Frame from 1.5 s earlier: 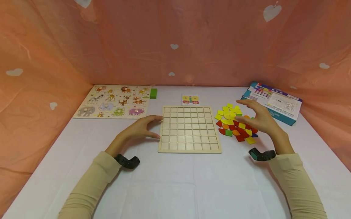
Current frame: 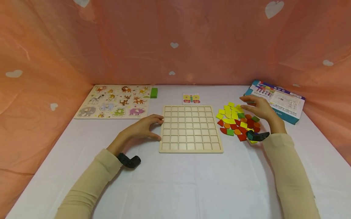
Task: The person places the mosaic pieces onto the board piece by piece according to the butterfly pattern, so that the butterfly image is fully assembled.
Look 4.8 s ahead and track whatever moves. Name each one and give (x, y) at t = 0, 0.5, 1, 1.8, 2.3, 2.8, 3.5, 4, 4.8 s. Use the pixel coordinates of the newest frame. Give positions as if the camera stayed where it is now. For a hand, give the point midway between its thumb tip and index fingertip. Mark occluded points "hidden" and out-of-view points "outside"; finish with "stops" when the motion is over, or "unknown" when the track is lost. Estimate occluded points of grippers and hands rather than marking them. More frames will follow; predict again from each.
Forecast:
yellow mosaic piece: (239, 107) (239, 107) (239, 107) (239, 105) (198, 91) (170, 109) (168, 114) stops
right hand: (239, 103) (235, 101) (236, 106) (236, 106) (195, 92) (168, 109) (165, 114) stops

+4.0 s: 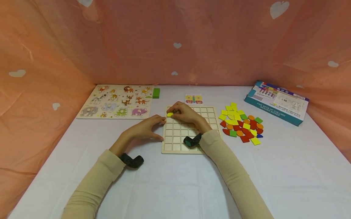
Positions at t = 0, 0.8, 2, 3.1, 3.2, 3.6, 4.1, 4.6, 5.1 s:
yellow mosaic piece: (234, 105) (234, 105) (234, 105) (234, 103) (231, 100) (199, 97) (178, 109) (177, 114) (177, 115)
right hand: (167, 114) (168, 114) (231, 103) (231, 102) (227, 100) (196, 97) (175, 109) (174, 114) (174, 115)

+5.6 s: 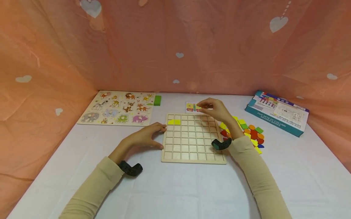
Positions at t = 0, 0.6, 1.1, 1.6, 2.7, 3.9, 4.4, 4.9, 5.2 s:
yellow mosaic piece: (235, 119) (235, 119) (235, 119) (234, 119) (188, 110) (184, 122) stops
right hand: (197, 108) (234, 115) (230, 118) (231, 117) (185, 111) (180, 123) (187, 115) (237, 113) (251, 123)

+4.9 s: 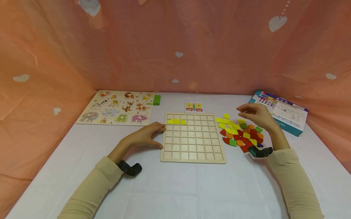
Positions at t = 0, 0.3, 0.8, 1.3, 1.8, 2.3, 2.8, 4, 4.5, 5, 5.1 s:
round orange mosaic piece: (251, 127) (251, 127) (251, 127) (250, 127) (243, 116) (203, 112) (191, 122) stops
right hand: (236, 112) (251, 122) (249, 126) (247, 126) (240, 116) (200, 112) (188, 122) (187, 122) (189, 119) (223, 109) (231, 111)

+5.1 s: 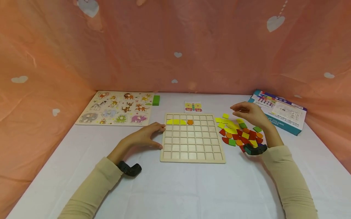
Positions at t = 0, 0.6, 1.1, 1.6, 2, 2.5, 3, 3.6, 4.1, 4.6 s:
yellow mosaic piece: (229, 130) (229, 130) (229, 130) (229, 130) (229, 130) (229, 130) (230, 129) (230, 129) (229, 129) (214, 118)
right hand: (230, 111) (240, 128) (225, 130) (225, 131) (223, 129) (226, 129) (224, 129) (225, 130) (226, 131) (211, 120)

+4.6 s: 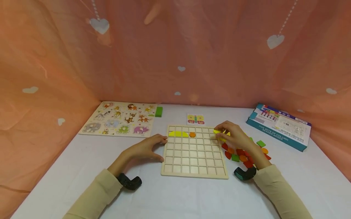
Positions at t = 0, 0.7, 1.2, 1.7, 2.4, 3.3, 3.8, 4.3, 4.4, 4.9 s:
yellow mosaic piece: (217, 131) (200, 133) stops
right hand: (214, 133) (197, 134) (197, 135) (197, 135) (196, 136) (197, 135) (197, 135) (217, 124) (225, 124) (235, 127)

